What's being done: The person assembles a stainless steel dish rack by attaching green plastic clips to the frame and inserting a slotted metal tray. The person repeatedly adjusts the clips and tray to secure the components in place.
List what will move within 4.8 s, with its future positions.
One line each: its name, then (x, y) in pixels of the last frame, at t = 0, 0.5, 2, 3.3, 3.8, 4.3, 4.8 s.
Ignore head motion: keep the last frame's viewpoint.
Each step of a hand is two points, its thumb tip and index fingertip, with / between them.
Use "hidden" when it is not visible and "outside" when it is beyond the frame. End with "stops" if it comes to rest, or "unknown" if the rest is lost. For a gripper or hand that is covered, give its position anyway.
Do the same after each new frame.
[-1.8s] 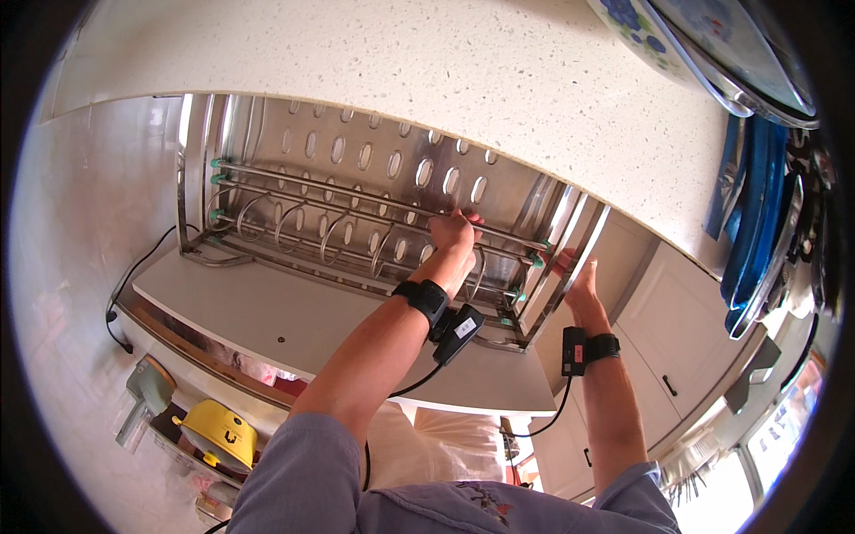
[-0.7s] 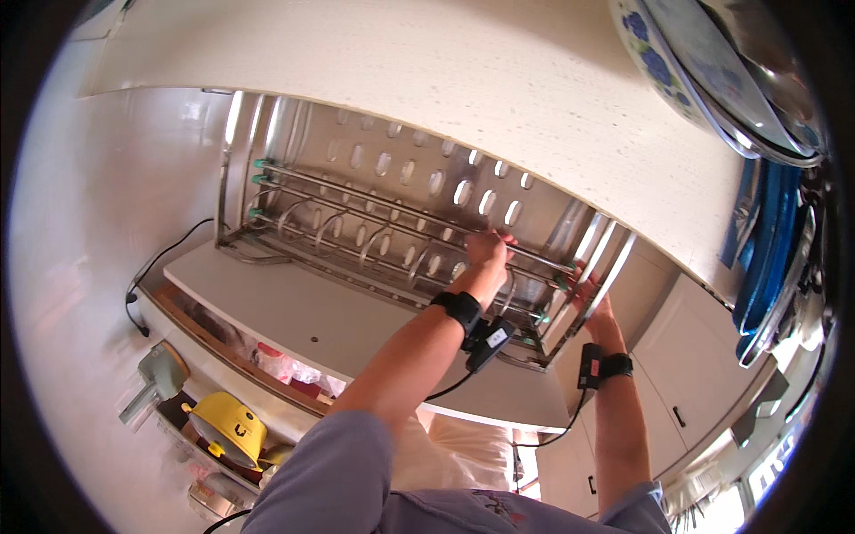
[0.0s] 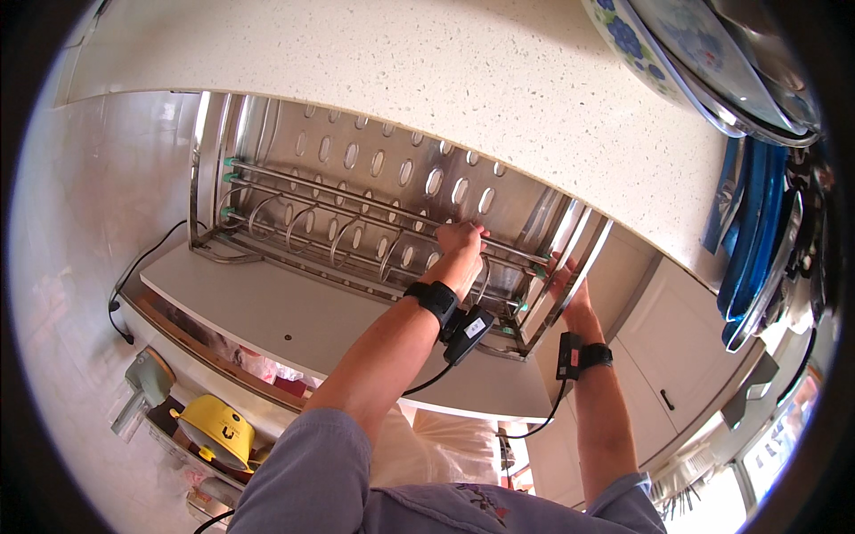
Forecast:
steel wire plate rack with green end clips: (373, 231) (372, 231) (371, 230) (372, 227) (377, 228) (395, 238) (392, 240)
left hand: (469, 223)/(475, 224) (467, 222)/(471, 220) (466, 219)/(475, 221) (469, 215)/(474, 217) (471, 219)/(468, 222) (525, 244)/(520, 238) (491, 222)/(488, 220)
right hand: (560, 261)/(555, 252) (556, 264)/(553, 252) (556, 262)/(551, 252) (564, 256)/(557, 252) (557, 256)/(546, 252) (549, 255)/(539, 249) (533, 256)/(525, 251)

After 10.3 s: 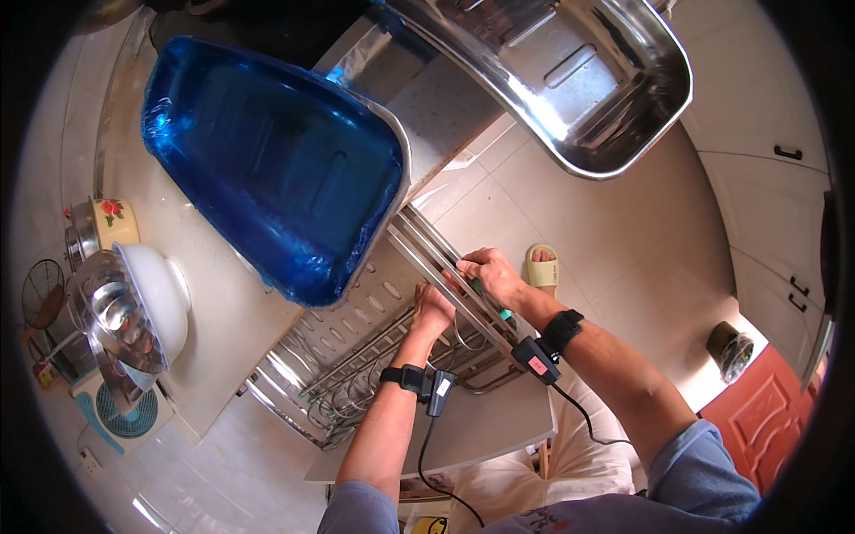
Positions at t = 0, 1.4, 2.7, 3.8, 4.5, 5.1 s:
right hand: (460, 263)/(463, 272) (472, 275)/(466, 269) (469, 269)/(466, 273) (465, 264)/(464, 269) (478, 256)/(479, 259) (510, 237)/(513, 248)

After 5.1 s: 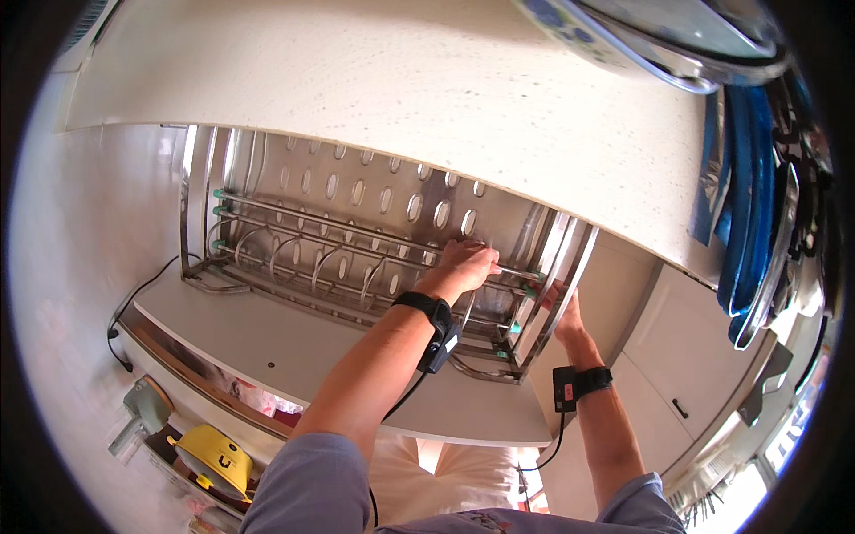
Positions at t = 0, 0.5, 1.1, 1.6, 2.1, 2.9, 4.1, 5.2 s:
left hand: (494, 270)/(489, 268) (498, 266)/(495, 268) (501, 271)/(499, 270) (500, 272)/(497, 270) (503, 271)/(498, 272) (494, 272)/(483, 261) (269, 199)/(284, 188) (265, 191)/(260, 196)
right hand: (552, 282)/(543, 289) (557, 279)/(550, 276) (557, 280)/(553, 274) (556, 280)/(546, 273) (581, 272)/(548, 272) (574, 273)/(555, 272) (584, 296)/(578, 293) (582, 299)/(576, 294)

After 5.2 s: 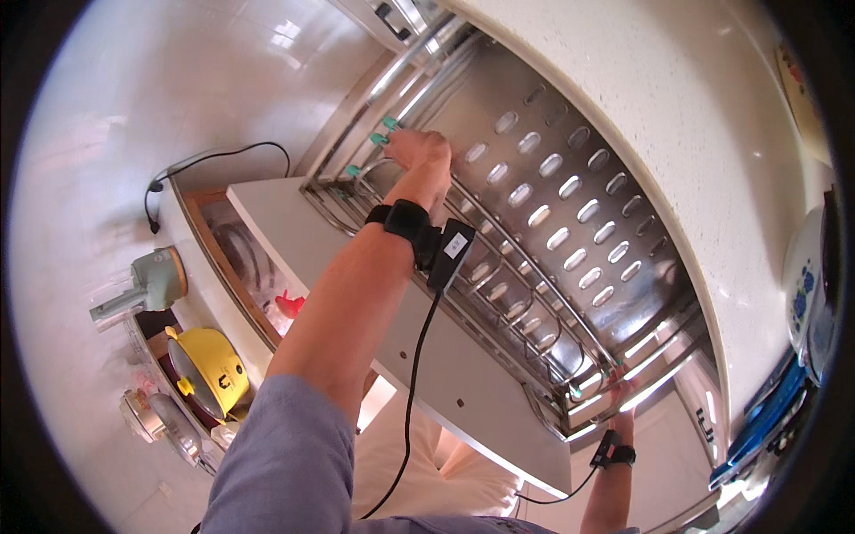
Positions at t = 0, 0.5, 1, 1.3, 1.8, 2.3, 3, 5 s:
steel wire plate rack with green end clips: (488, 264) (479, 262) (485, 256) (490, 248) (471, 243) (464, 242) (457, 243) (484, 260)
left hand: (427, 148)/(417, 148) (417, 135)/(395, 133) (358, 119)/(354, 124) (314, 103)/(308, 107) (376, 117)/(368, 129) (408, 119)/(394, 133) (370, 101)/(386, 117) (383, 116)/(376, 121)
right hand: (625, 390)/(622, 383) (624, 385)/(620, 378) (629, 374)/(625, 366) (630, 367)/(624, 360) (626, 367)/(622, 361) (624, 360)/(619, 356) (617, 362)/(612, 360) (625, 375)/(619, 373)

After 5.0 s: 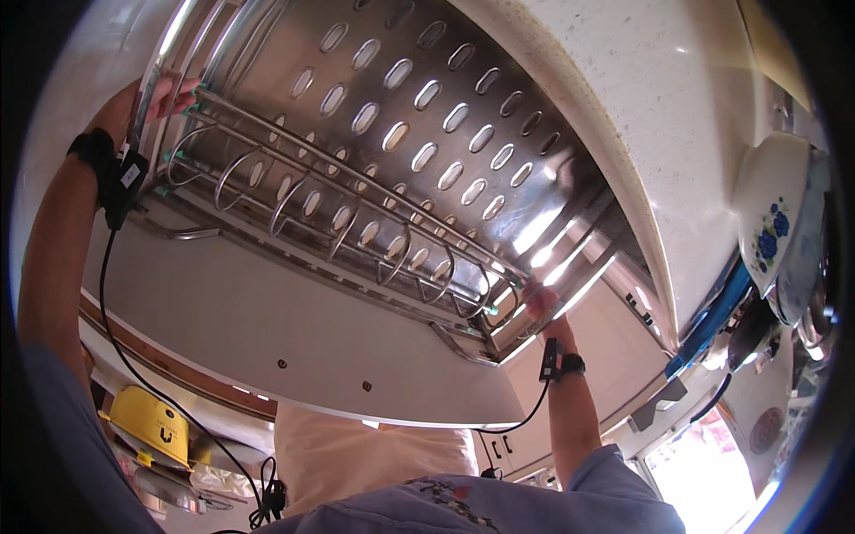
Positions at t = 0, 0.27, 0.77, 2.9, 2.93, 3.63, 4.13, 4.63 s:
steel wire plate rack with green end clips: (345, 203) (340, 205) (344, 207) (313, 201) (317, 200) (342, 203) stops
left hand: (196, 77)/(191, 85) (186, 78)/(182, 85) (191, 76)/(187, 84) (178, 78)/(179, 87) (180, 77)/(182, 85) (179, 81)/(183, 84) (161, 71)/(171, 72) (143, 174)/(149, 150)
right hand: (539, 280)/(532, 278) (536, 278)/(528, 279) (534, 277)/(525, 279) (540, 275)/(528, 273) (541, 278)/(529, 275) (535, 276)/(527, 272) (531, 274)/(524, 273) (527, 271)/(517, 269)

